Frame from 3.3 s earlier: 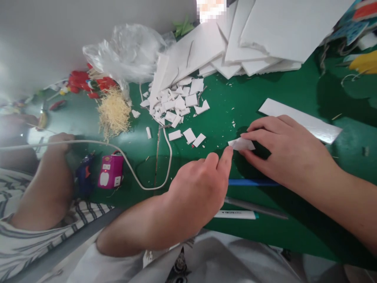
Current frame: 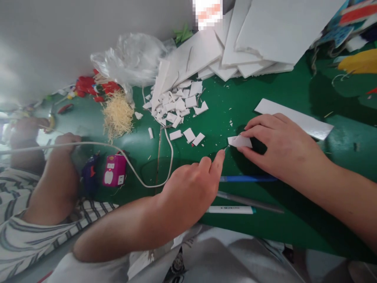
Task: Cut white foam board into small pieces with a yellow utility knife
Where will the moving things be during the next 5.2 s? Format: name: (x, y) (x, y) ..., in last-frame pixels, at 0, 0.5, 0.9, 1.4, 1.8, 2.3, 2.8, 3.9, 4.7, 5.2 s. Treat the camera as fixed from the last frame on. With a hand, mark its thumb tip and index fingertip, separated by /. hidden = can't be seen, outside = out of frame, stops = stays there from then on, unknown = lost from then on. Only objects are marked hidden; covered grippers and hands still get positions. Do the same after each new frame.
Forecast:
yellow utility knife: (225, 149) (214, 169) (206, 174) (206, 174) (206, 174) (206, 174) (206, 157) (193, 138) (205, 157) (199, 154)
small white foam board piece: (240, 141) (238, 140) (238, 146) (243, 147) (246, 135) (248, 135) (248, 138) (228, 152) stops
left hand: (202, 172)/(219, 154) (222, 166)/(221, 158) (233, 146)/(230, 152) (223, 144)/(218, 150) (169, 110)/(171, 115) (202, 160)/(195, 158) (202, 164)/(207, 155) (191, 145)/(198, 127) (200, 168)/(221, 149) (196, 162)/(211, 144)
right hand: (238, 143)/(239, 141) (243, 142)/(240, 136) (242, 149)/(232, 144) (242, 148)/(236, 142) (245, 137)/(242, 130) (245, 137)/(243, 128) (246, 141)/(243, 132) (239, 153)/(228, 149) (238, 144)/(232, 142) (247, 135)/(238, 122)

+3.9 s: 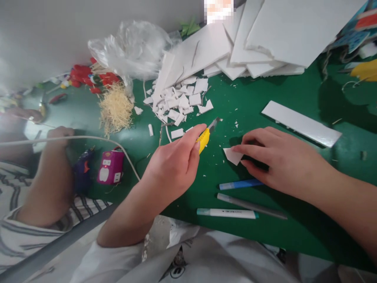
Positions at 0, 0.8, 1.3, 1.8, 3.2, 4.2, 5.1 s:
yellow utility knife: (204, 139) (221, 163) (213, 158) (221, 162) (230, 153) hidden hidden
left hand: (195, 146)/(204, 127) (205, 171)/(229, 152) (201, 164)/(218, 145) (208, 169)/(222, 154) (203, 170)/(218, 156) (207, 169)/(212, 167) (194, 174)/(209, 170)
right hand: (244, 156)/(233, 151) (246, 147)/(238, 144) (255, 138)/(245, 124) (239, 155)/(233, 144) (237, 154)/(232, 147) stops

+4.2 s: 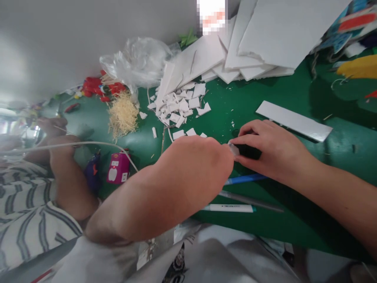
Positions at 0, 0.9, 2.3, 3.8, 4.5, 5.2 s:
yellow utility knife: hidden hidden (217, 150) (228, 148) (227, 149) (215, 137)
small white foam board piece: (234, 150) (233, 152) (236, 148) (237, 146) (236, 146) (249, 127)
left hand: (204, 165)/(210, 164) (193, 170)/(207, 166) (195, 160)/(207, 153) (194, 167)/(203, 167) (203, 157)/(213, 158) (200, 138)/(212, 131)
right hand: (235, 153)/(228, 146) (236, 152)/(227, 146) (239, 148)/(227, 133) (238, 148)/(227, 133) (237, 149)/(228, 135) (251, 126)/(246, 123)

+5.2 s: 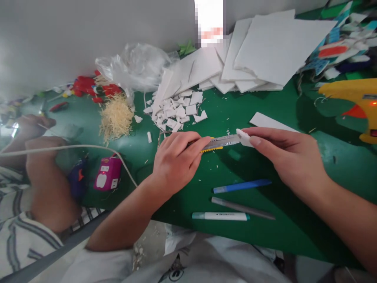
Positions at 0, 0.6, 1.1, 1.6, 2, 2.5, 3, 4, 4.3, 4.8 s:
yellow utility knife: (212, 145) (210, 147) (210, 147) (210, 147) (209, 148) (208, 148) (205, 144) (211, 160) stops
small white foam board piece: (244, 138) (241, 143) (240, 145) (239, 144) (240, 146) (240, 144) (256, 136) (249, 135) stops
left hand: (197, 146)/(209, 139) (199, 146)/(209, 142) (198, 147)/(210, 143) (198, 147)/(209, 144) (198, 147)/(210, 144) (194, 147)/(209, 141) (197, 147)/(207, 138) (210, 162)/(221, 150) stops
right hand: (246, 136)/(241, 133) (242, 140)/(235, 139) (240, 143)/(233, 141) (239, 143)/(233, 142) (238, 145)/(234, 143) (236, 151)/(231, 141) (246, 142)/(250, 129) (240, 138)/(238, 134) (239, 137)/(239, 136) (240, 139)/(242, 143)

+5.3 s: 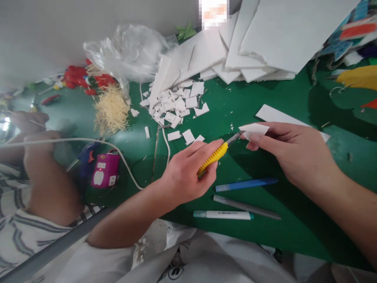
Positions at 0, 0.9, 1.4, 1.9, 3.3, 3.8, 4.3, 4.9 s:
yellow utility knife: (214, 157) (217, 154) (218, 153) (218, 154) (223, 153) (217, 150) stops
small white foam board piece: (254, 130) (251, 134) (249, 135) (250, 133) (251, 134) (258, 127) (253, 132) (245, 134)
left hand: (212, 160)/(226, 146) (209, 158)/(224, 146) (209, 157)/(222, 144) (214, 161)/(225, 144) (218, 164)/(224, 146) (209, 158)/(219, 140) (210, 159)/(226, 140) (213, 159)/(224, 142)
right hand: (244, 134)/(248, 143) (245, 139)/(239, 134) (247, 139)/(238, 135) (245, 138)/(238, 133) (248, 135)/(242, 137) (253, 129)/(251, 110) (254, 126)/(238, 135) (250, 129)/(244, 130)

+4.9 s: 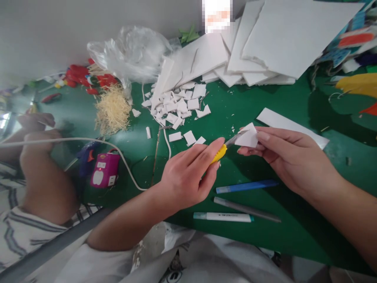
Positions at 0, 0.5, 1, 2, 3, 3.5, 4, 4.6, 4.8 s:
yellow utility knife: (219, 154) (220, 156) (220, 157) (224, 157) (232, 151) (228, 160) (219, 155) (216, 151) (214, 154)
small white foam board piece: (247, 137) (247, 136) (245, 137) (240, 138) (241, 141) (241, 140) (243, 148) (241, 152) (241, 153)
left hand: (214, 161)/(226, 144) (217, 164)/(230, 146) (216, 164)/(228, 146) (220, 166)/(229, 146) (228, 167)/(231, 148) (225, 166)/(230, 146) (215, 161)/(225, 144) (203, 155)/(219, 148) (207, 155)/(219, 152)
right hand: (252, 132)/(246, 133) (248, 134)/(245, 129) (246, 135)/(243, 131) (242, 142)/(238, 133) (242, 140)/(235, 135) (241, 142)/(234, 135) (246, 144)/(235, 141) (242, 153)/(234, 147) (241, 152)/(233, 150)

